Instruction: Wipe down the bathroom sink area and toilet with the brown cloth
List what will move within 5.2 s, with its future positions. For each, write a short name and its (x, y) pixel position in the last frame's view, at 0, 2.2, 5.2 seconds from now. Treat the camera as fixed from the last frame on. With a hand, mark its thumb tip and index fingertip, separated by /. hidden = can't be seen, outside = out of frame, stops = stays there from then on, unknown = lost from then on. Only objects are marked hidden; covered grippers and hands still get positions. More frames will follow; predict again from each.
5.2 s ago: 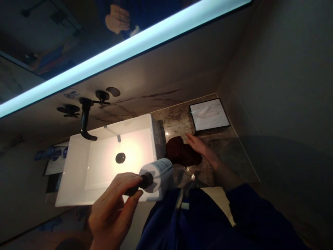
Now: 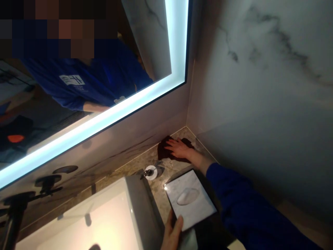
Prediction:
brown cloth: (172, 149) (217, 227) (75, 217)
black tissue box with white top: (190, 201) (182, 153) (194, 146)
left hand: (178, 215)/(175, 206) (173, 172)/(175, 168) unknown
right hand: (172, 153)/(166, 147) (200, 190)/(204, 172) (91, 185)/(91, 187)

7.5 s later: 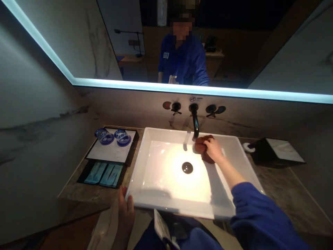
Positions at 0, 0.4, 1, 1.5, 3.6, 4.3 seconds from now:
brown cloth: (204, 149) (199, 151) (191, 154) (154, 174) (214, 191) (225, 149)

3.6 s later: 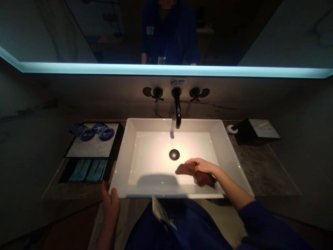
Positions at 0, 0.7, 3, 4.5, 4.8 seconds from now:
brown cloth: (198, 174) (210, 133) (215, 184) (170, 160) (155, 161)
right hand: (193, 167)/(186, 164) (208, 129)/(205, 128) (211, 183)/(206, 182) (160, 158)/(154, 158) (152, 162)/(145, 155)

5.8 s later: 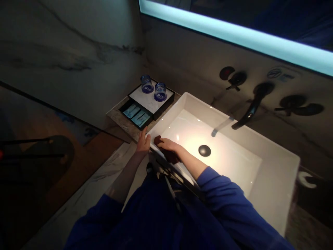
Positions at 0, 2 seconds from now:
brown cloth: (166, 151) (230, 229)
right hand: (160, 147)/(157, 144) (248, 233)/(271, 244)

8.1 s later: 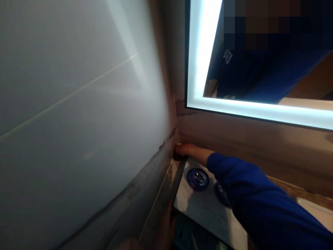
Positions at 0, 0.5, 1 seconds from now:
left hand: (173, 217)/(171, 200) (165, 235)/(161, 216) outside

